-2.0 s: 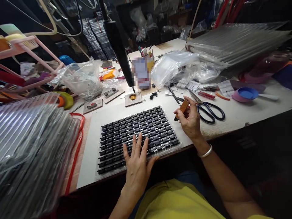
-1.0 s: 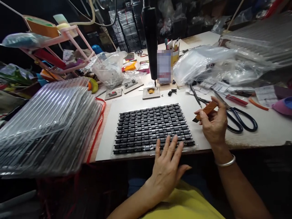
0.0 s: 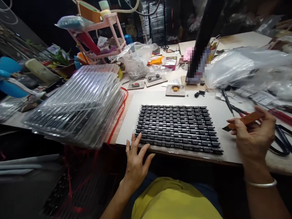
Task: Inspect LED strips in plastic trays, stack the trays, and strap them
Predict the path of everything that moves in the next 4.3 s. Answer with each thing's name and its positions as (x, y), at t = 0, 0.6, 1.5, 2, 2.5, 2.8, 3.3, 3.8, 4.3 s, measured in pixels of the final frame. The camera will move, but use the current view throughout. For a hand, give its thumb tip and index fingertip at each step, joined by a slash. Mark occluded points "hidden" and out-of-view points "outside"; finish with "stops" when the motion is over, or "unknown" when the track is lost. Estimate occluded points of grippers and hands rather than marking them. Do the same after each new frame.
orange utility knife: (244, 120) (244, 120) (244, 121) (242, 121) (235, 121) (235, 120) (236, 117) (240, 116) (259, 127)
left hand: (150, 153)/(150, 145) (139, 150)/(132, 137) (166, 162)/(167, 150) (144, 146)/(134, 127) (146, 148)/(135, 124) (141, 132)/(135, 117) (144, 133)/(141, 118) (142, 130)/(136, 116) (121, 122)/(118, 113)
right hand: (229, 122)/(255, 106) (227, 123)/(254, 106) (232, 122)/(255, 107) (230, 121)/(253, 107) (221, 122)/(241, 111) (221, 120)/(240, 109) (226, 119)/(238, 108) (229, 119)/(238, 108) (247, 128)/(258, 114)

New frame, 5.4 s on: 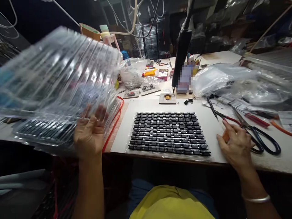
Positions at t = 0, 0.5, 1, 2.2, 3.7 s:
tray of black LED strips: (168, 133) (168, 133) (168, 134) (166, 133) (253, 202)
clear ribbed plastic tray lid: (62, 79) (167, 128) (167, 132) (162, 137) (215, 183)
left hand: (96, 114)/(90, 105) (121, 141)/(121, 134) (129, 130)/(130, 125) (136, 123)/(135, 118) (235, 186)/(216, 171)
right hand: (218, 132)/(224, 121) (211, 132)/(207, 119) (208, 132)/(206, 127) (200, 127)/(194, 120) outside

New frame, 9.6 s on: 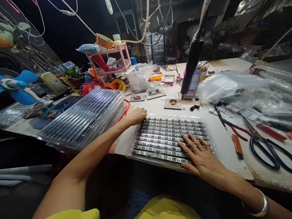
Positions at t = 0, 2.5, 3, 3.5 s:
clear ribbed plastic tray lid: (171, 138) hidden hidden (267, 142)
left hand: (141, 118)/(143, 122) (167, 176)/(173, 163) (140, 119)/(141, 120) (145, 117)/(145, 114)

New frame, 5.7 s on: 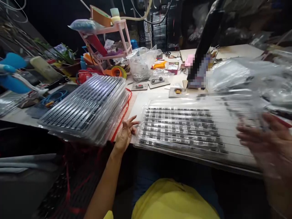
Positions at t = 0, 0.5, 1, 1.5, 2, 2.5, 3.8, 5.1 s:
tray of black and silver LED strips: (180, 129) (180, 131) (178, 130) (180, 129) (174, 128) (168, 130) (178, 120) (181, 125)
clear ribbed plastic tray lid: (203, 127) (189, 120) (185, 125) (181, 127) (174, 127) (173, 127) (177, 119) (100, 81)
left hand: (124, 120)/(137, 117) (133, 123)/(137, 118) (126, 122)/(136, 120) (142, 127)/(142, 118) (145, 129)/(145, 117) unknown
right hand: (255, 129)/(254, 114) (242, 126)/(239, 118) (231, 124)/(229, 113) (224, 125)/(219, 121) (219, 123)/(211, 120) (217, 128)/(208, 120) (216, 105)/(219, 118) (250, 188)/(261, 172)

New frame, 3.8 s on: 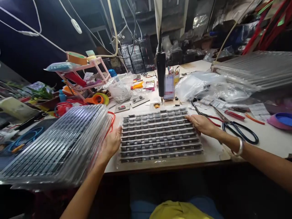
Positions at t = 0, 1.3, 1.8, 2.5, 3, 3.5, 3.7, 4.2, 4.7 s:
tray of black and silver LED strips: (159, 136) (158, 141) stops
clear ribbed plastic tray lid: (159, 134) (78, 114) (65, 139) stops
left hand: (121, 127)/(123, 136) (81, 155)/(63, 148) (98, 153)/(93, 143) (137, 131)/(135, 124) (124, 136)/(124, 128) (136, 157)/(128, 142) (132, 160)/(124, 143) (136, 166)/(123, 143) (138, 168)/(127, 145)
right hand: (185, 115)/(191, 125) (207, 193)/(204, 175) unknown

